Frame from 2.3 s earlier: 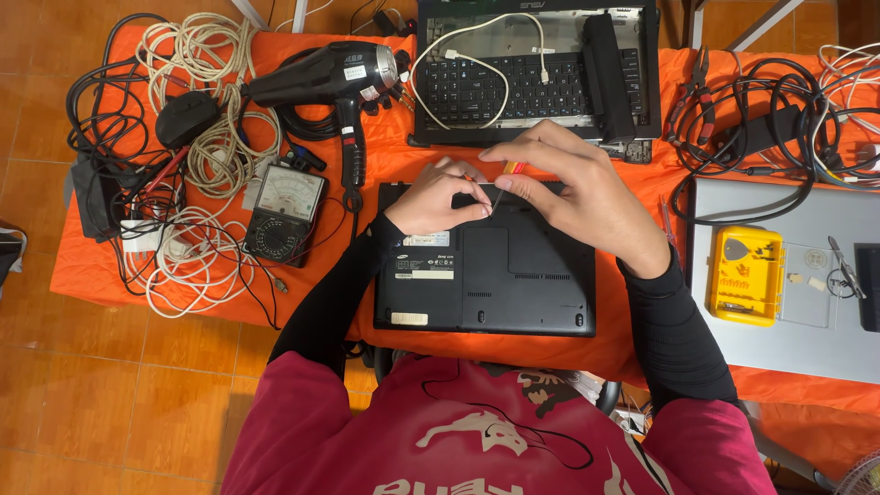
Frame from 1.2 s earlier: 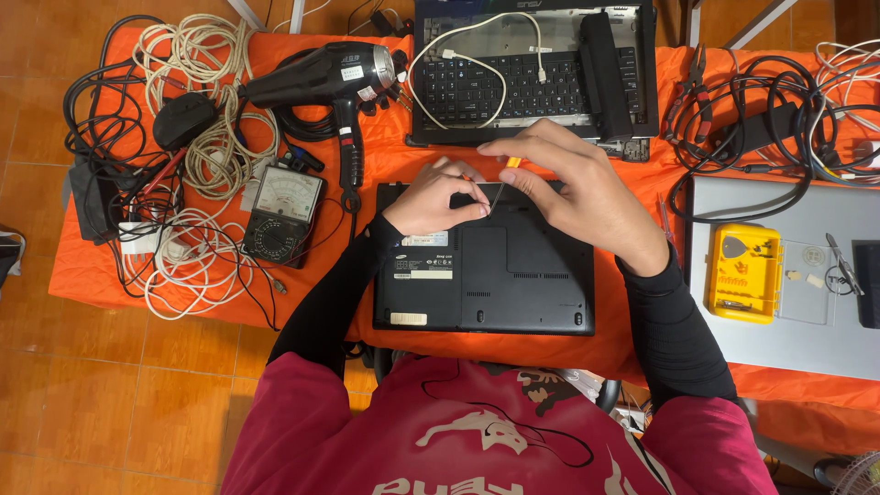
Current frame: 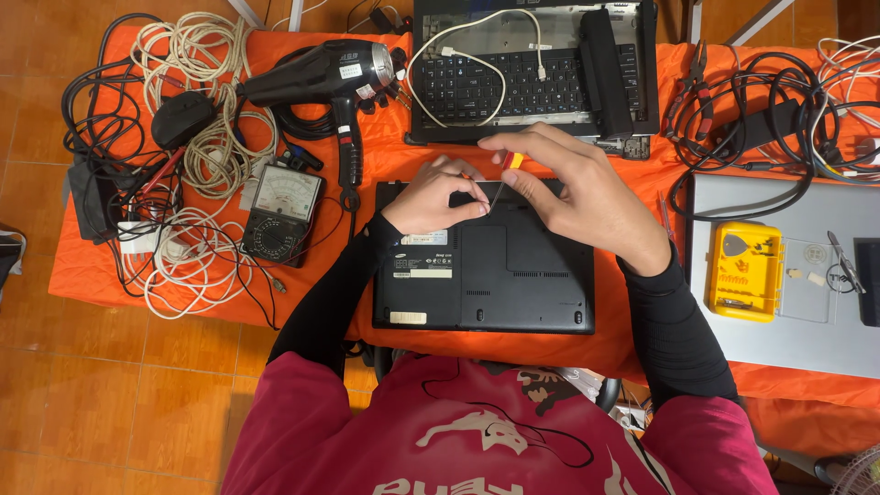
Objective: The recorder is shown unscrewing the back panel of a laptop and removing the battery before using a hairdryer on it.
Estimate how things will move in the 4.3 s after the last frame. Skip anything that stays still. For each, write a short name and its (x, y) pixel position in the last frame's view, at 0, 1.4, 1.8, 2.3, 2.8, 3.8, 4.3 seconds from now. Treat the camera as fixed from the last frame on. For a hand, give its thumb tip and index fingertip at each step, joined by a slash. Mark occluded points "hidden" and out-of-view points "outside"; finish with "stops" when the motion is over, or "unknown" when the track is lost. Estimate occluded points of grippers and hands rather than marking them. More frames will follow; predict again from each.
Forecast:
right hand: (502, 181)/(484, 145) (496, 189)/(485, 153) (497, 185)/(481, 152) (495, 189)/(480, 161) stops

